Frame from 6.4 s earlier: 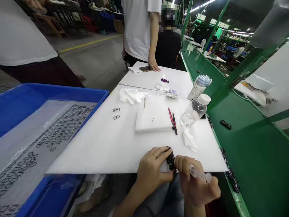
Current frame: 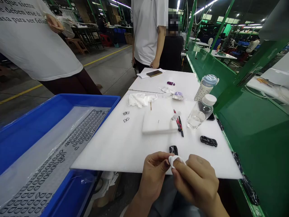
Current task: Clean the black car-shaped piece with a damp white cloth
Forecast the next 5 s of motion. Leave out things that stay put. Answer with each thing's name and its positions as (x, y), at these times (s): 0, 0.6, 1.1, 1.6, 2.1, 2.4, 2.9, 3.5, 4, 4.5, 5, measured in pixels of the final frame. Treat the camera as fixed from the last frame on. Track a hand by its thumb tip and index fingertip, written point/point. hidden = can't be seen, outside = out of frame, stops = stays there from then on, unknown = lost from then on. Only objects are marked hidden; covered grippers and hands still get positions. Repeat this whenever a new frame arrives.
small white cloth: (174, 161) (225, 159) (218, 92) (234, 110) (226, 114) (223, 98) (219, 129) (182, 164) (180, 169) (186, 170) (207, 173)
clear bottle with white cap: (200, 112) (200, 112) (202, 113) (209, 115) (207, 116) (207, 109) (200, 111) stops
tiny car window piece: hidden (170, 162) (165, 152) (162, 146) (164, 149) (165, 150) (168, 155) (169, 163) (172, 166) stops
left hand: (172, 161)/(171, 159) (173, 163)/(173, 159) (163, 147)/(165, 147) (161, 147)/(164, 146) (164, 148)/(165, 145) (163, 148)/(164, 145) (168, 155)/(169, 152) (172, 163)/(170, 159) (174, 166)/(171, 161) (177, 174)/(177, 171) (171, 168)/(173, 164)
right hand: (176, 167)/(172, 160) (240, 151)/(230, 154) (218, 95)/(214, 94) (238, 107)/(232, 111) (231, 111)/(225, 113) (218, 102)/(223, 95) (223, 125)/(221, 129) (185, 167)/(181, 167) (182, 174)/(176, 173) (178, 169)/(178, 171) (208, 166)/(206, 173)

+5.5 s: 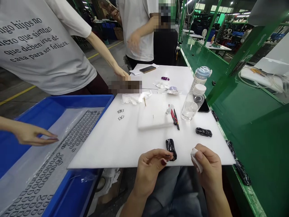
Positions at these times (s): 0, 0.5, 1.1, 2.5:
small white cloth: (196, 159) (183, 155) (183, 154) (194, 149)
tiny car window piece: (169, 157) (173, 153) hidden hidden
left hand: (167, 158)/(168, 155) (171, 154)/(173, 152) (168, 153)/(171, 146) (166, 149)/(168, 142)
right hand: (196, 151)/(193, 157) (178, 151)/(177, 153) (177, 151)/(177, 154) (189, 149)/(189, 148)

